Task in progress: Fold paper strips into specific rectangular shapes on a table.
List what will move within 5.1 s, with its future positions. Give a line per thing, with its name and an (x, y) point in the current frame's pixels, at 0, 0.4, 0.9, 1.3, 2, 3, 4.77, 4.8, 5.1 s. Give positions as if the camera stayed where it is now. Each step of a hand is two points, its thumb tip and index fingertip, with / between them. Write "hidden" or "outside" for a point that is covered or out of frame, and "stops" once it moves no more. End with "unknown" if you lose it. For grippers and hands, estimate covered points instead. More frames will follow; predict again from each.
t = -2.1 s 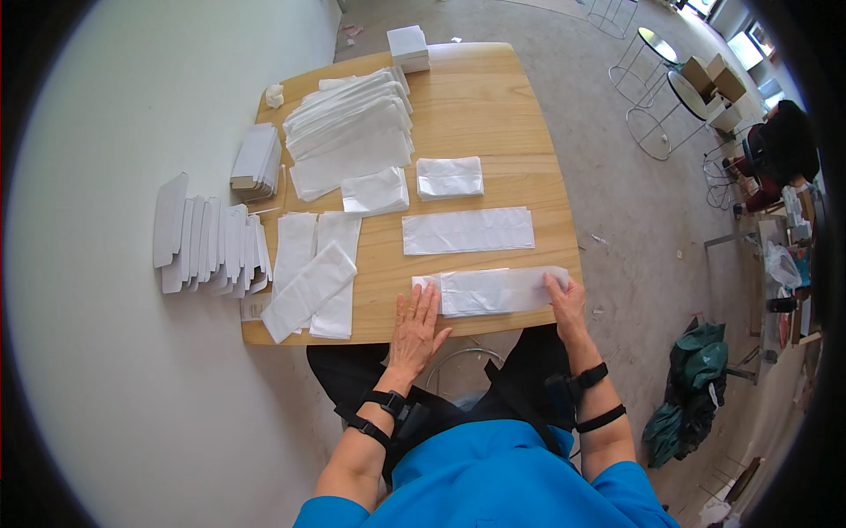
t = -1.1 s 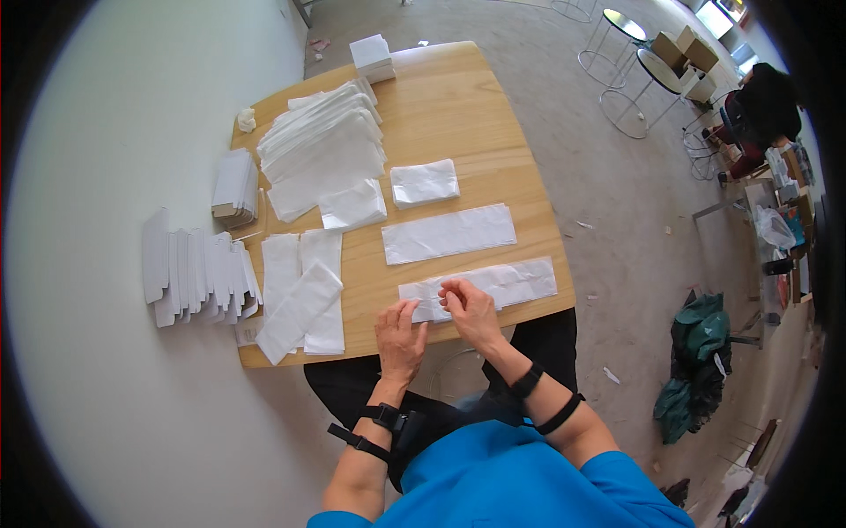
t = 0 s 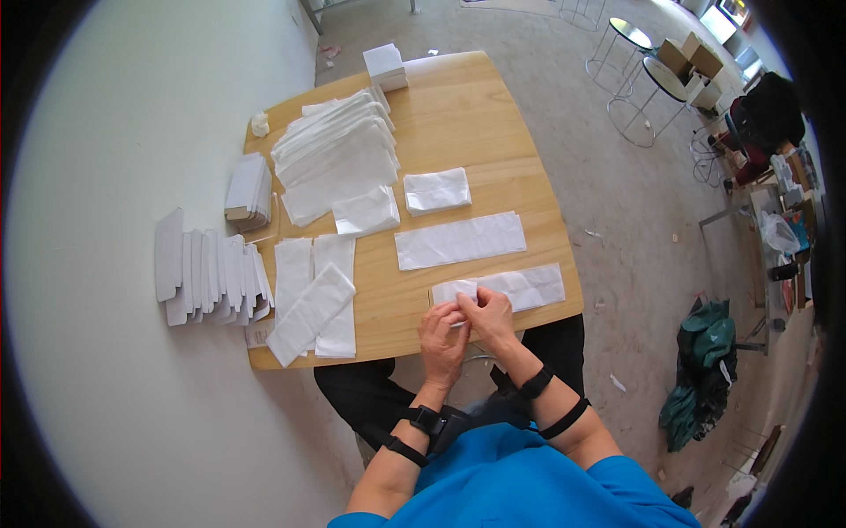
white paper strip: (500, 289) (502, 288) (503, 288) (507, 288) (535, 279) stops
white paper strip: (460, 240) (460, 240) (460, 240) (460, 240) (460, 240) (464, 237) (443, 307) stops
left hand: (465, 320)/(460, 316) (456, 312)/(455, 305) (446, 306)/(446, 298) (448, 308)/(447, 296) (434, 303)/(429, 295) (415, 230)/(410, 236) (469, 304)/(468, 299) (477, 302)/(477, 297) (481, 296)/(482, 296)
right hand: (461, 294)/(470, 306) (488, 292)/(496, 301) (493, 290)/(499, 294) (492, 290)/(502, 295) (459, 262)/(465, 262) (437, 256)/(436, 268) (499, 293)/(511, 293) stops

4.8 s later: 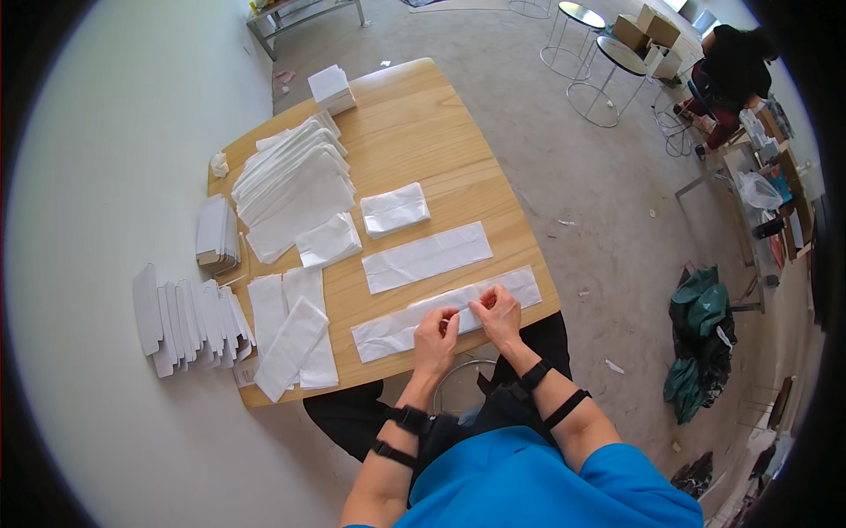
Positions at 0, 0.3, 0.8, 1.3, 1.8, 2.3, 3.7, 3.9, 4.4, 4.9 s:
white paper strip: (500, 293) (500, 293) (500, 293) (500, 293) (500, 293) (500, 293) (488, 299) (482, 299) (443, 314) (445, 313)
white paper strip: (415, 326) (416, 325) (416, 325) (414, 325) (413, 326) (415, 325) (373, 339) stops
left hand: (450, 317)/(449, 311) (455, 309)/(457, 308) (457, 309)/(458, 312) (459, 309)/(458, 312) (455, 309)/(454, 315) (453, 305)/(453, 313) (475, 320)/(472, 292) (473, 320)/(465, 288) (431, 316)/(414, 303) (428, 317)/(406, 299)
right hand: (472, 302)/(484, 301) (469, 305)/(482, 303) (468, 313)/(473, 312) (466, 311)/(471, 312) (468, 309)/(473, 312) (490, 296)/(492, 289) (531, 291)/(538, 288) (518, 292)/(527, 280) (453, 328)/(457, 313) (479, 298)/(487, 301)

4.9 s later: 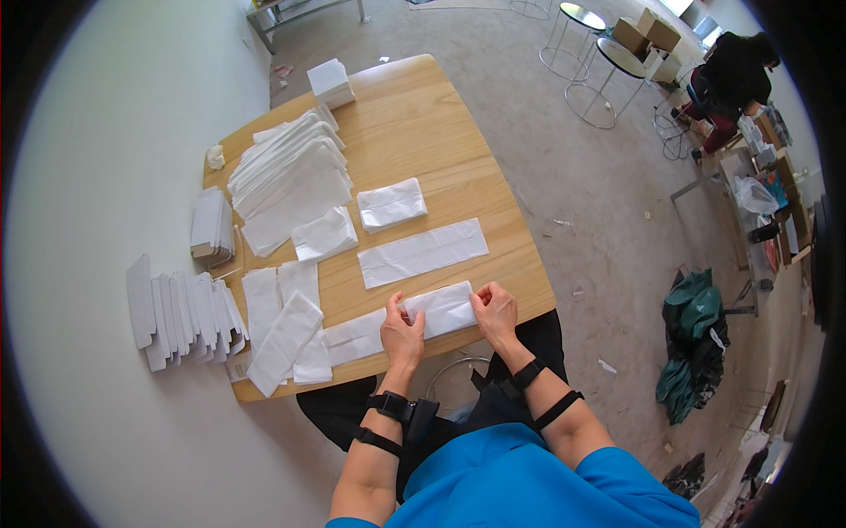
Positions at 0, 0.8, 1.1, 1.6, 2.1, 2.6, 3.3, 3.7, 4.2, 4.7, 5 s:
white paper strip: (364, 335) (364, 335) (366, 332) (369, 331) (449, 306) (462, 303) (466, 304) (459, 306) (462, 303) (468, 300) (470, 298)
left hand: (423, 313)/(401, 294) (338, 349)/(317, 348) (329, 351)/(324, 358) (357, 341)/(350, 345) (419, 344)/(391, 312) (425, 348)/(405, 310) unknown
right hand: (474, 294)/(482, 298) (501, 292)/(506, 295) (471, 335)/(474, 338) (415, 351)/(420, 349) (492, 287)/(490, 286) (515, 279)/(513, 278) (523, 282)/(523, 281) (492, 298)/(495, 285) (429, 312)/(424, 311) (431, 300)/(428, 307) (448, 298)/(449, 303)

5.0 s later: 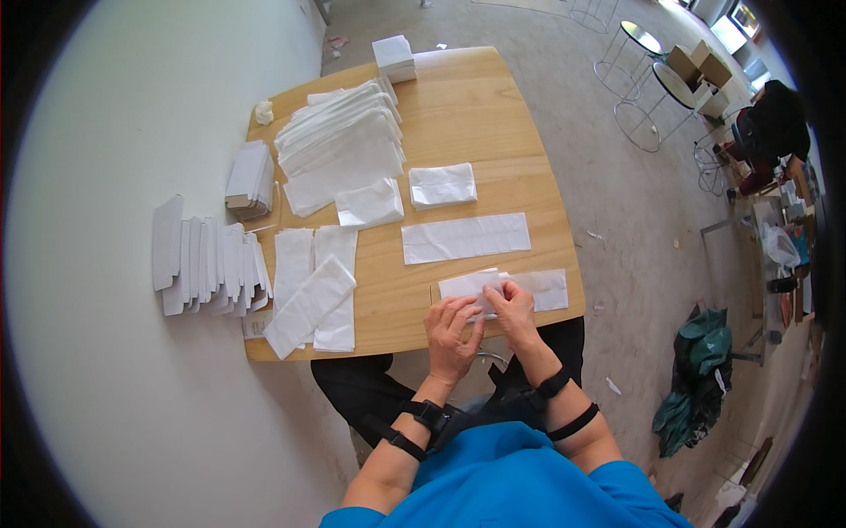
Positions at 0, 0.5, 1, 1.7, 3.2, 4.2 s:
white paper strip: (505, 290) (505, 292) (506, 294) (506, 294) (513, 291) (526, 290)
left hand: (478, 319)/(478, 309) (454, 316)/(452, 305) (452, 325)/(444, 308) (451, 323)/(451, 304) (424, 295)/(428, 297) (434, 329)/(440, 333)
right hand: (485, 286)/(484, 292) (498, 286)/(505, 285) (497, 291)/(500, 292) (501, 286)/(501, 283) (495, 289)/(492, 290) (457, 281)/(452, 279)

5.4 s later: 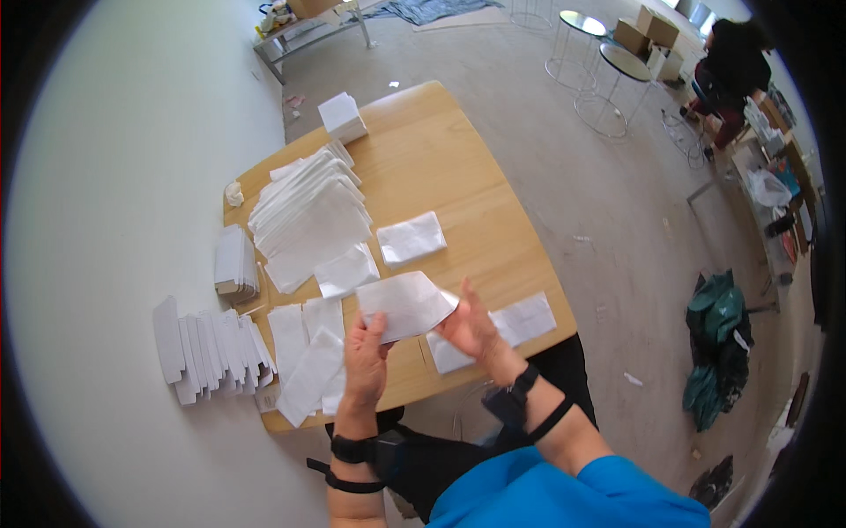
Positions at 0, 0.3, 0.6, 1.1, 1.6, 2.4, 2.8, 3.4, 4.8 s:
white paper strip: (404, 305) (422, 336) (438, 389) (434, 348) stops
left hand: (377, 313)/(383, 301) (360, 359)/(365, 346) (385, 396)/(389, 389) (380, 364)/(384, 363) (386, 368)/(382, 371) (477, 334)/(479, 335) (481, 335)/(480, 337) (479, 333)/(479, 337) (471, 338)/(469, 344)
right hand: (465, 277)/(429, 286) (499, 308)/(490, 310) (499, 370)/(499, 370) (493, 330)/(503, 328) (491, 328)/(503, 328) (489, 337)/(495, 337) (485, 339)/(490, 338) stops

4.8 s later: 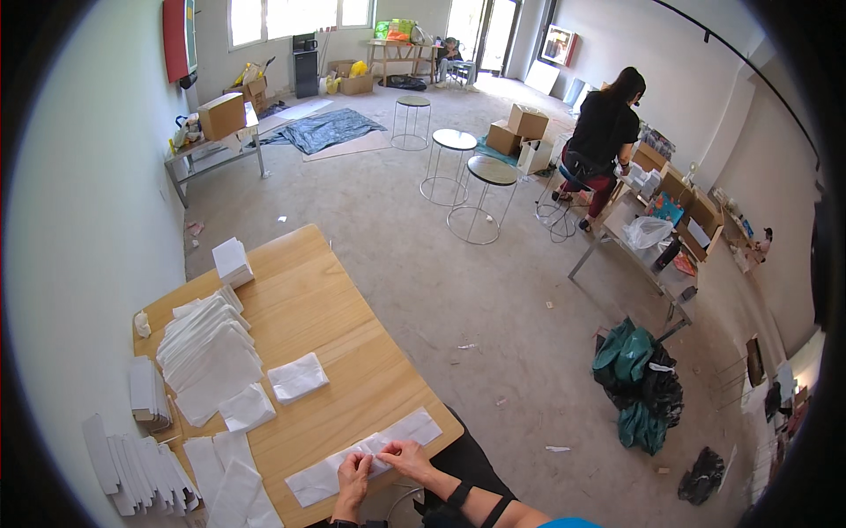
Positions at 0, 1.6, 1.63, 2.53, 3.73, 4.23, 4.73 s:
white paper strip: (410, 429) (410, 429) (410, 429) (410, 429) (395, 440) stops
white paper strip: (337, 471) (335, 472) (335, 472) (334, 472) (301, 491) stops
left hand: (369, 455)/(369, 461) (370, 452)/(371, 458) (370, 452)/(371, 458) (364, 453)/(368, 459) (366, 499)/(323, 472) (383, 456)/(379, 444) (394, 456)/(379, 436)
right hand: (378, 454)/(383, 454) (392, 448)/(396, 442) (389, 448)/(394, 438) (391, 448)/(379, 439) (418, 428)/(417, 422) (428, 422)/(439, 414) (430, 422)/(437, 417)

